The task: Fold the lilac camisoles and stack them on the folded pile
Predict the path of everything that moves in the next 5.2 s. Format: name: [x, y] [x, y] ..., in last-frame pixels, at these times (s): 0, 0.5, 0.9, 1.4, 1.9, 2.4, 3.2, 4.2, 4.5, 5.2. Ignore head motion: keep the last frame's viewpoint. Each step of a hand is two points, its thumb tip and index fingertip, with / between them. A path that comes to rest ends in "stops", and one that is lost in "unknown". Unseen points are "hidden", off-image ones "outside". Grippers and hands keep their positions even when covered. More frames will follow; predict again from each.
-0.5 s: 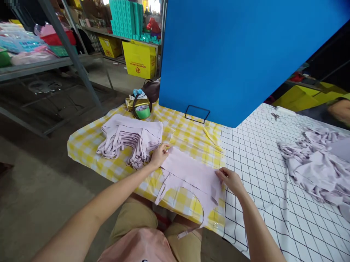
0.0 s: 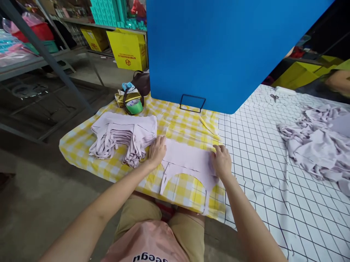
left hand: [165, 146]/[167, 138] [169, 155]/[172, 145] [196, 169]/[202, 158] [161, 156]/[162, 147] [159, 157]/[162, 150] [166, 154]/[171, 146] [203, 178]/[207, 164] [212, 194]/[215, 173] [217, 194]/[221, 192] [209, 196]/[210, 200]
right hand: [212, 151]/[211, 146] [218, 170]/[218, 161] [205, 222]/[202, 229] [218, 175]/[214, 168] [221, 175]/[217, 175] [223, 170]/[222, 160] [202, 222]/[200, 216] [249, 238]/[238, 224] [233, 211]/[226, 212] [215, 200]/[213, 200]

